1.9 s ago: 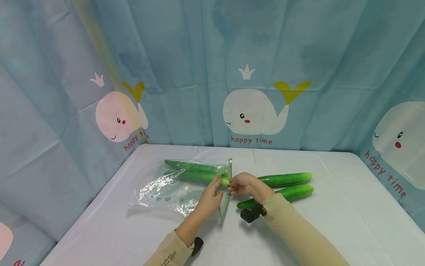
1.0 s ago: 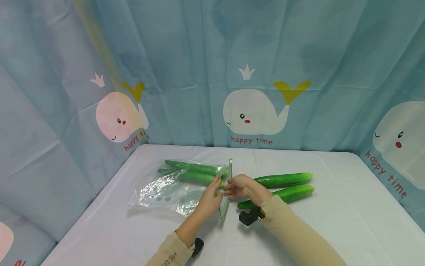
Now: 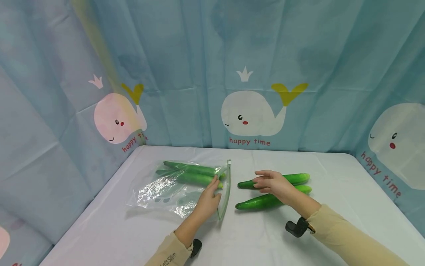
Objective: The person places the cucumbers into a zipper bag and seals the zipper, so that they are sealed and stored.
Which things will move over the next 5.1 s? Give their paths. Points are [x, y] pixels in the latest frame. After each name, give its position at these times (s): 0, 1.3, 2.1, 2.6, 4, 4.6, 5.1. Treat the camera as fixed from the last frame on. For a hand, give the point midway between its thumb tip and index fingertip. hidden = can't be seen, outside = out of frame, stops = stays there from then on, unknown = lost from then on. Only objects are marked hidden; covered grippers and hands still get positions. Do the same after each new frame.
green cucumber: [270, 201] [270, 201] [274, 199] [275, 198] [273, 196] [264, 195] [257, 194]
right hand: [253, 178] [279, 198] [287, 196] [292, 196] [293, 192] [283, 190] [275, 190]

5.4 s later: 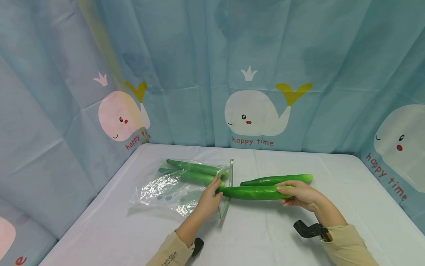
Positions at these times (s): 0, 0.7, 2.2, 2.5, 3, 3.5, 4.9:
green cucumber: [255, 193] [246, 194] [229, 195] [227, 194] [222, 194] [219, 193] [205, 193]
right hand: [272, 190] [264, 192] [246, 194] [243, 194] [239, 193] [237, 195] [230, 195]

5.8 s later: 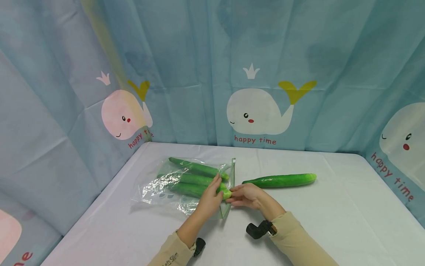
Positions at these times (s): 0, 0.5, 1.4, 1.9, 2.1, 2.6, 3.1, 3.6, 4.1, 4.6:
right hand: [227, 193] [222, 193] [229, 190] [249, 182] [256, 181] [266, 182] [272, 185] [277, 185] [280, 183] [281, 185]

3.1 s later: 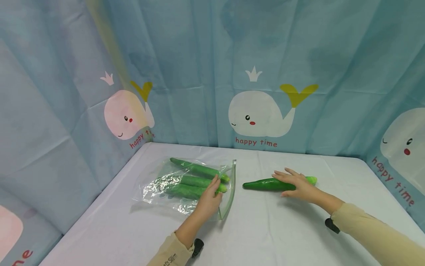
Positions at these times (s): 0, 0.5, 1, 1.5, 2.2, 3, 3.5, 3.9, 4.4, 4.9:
green cucumber: [279, 184] [279, 184] [280, 184] [280, 187] [275, 193] [261, 201] [251, 205] [247, 206] [244, 206] [241, 207]
right hand: [273, 187] [277, 187] [281, 185] [281, 188] [276, 194] [264, 202] [253, 206] [248, 208] [243, 207] [239, 207]

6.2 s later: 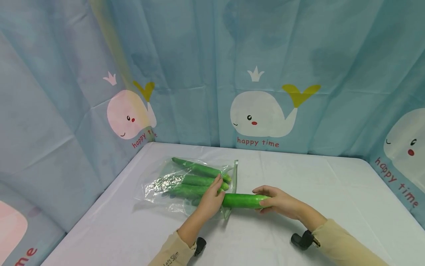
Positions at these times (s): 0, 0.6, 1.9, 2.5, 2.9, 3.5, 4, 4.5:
green cucumber: [233, 200] [229, 200] [208, 202] [200, 202] [194, 201] [186, 201] stops
right hand: [252, 199] [251, 200] [235, 206] [227, 206] [225, 210] [218, 211] [234, 189] [229, 174]

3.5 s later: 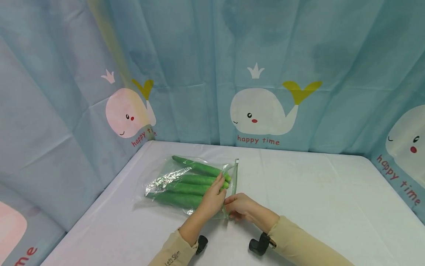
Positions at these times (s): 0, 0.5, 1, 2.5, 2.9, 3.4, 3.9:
left hand: [221, 184] [225, 189] [221, 183] [226, 156] [228, 157] [228, 152] [229, 150]
right hand: [219, 210] [234, 187] [229, 172] [226, 160] [227, 163] [228, 174] [229, 194]

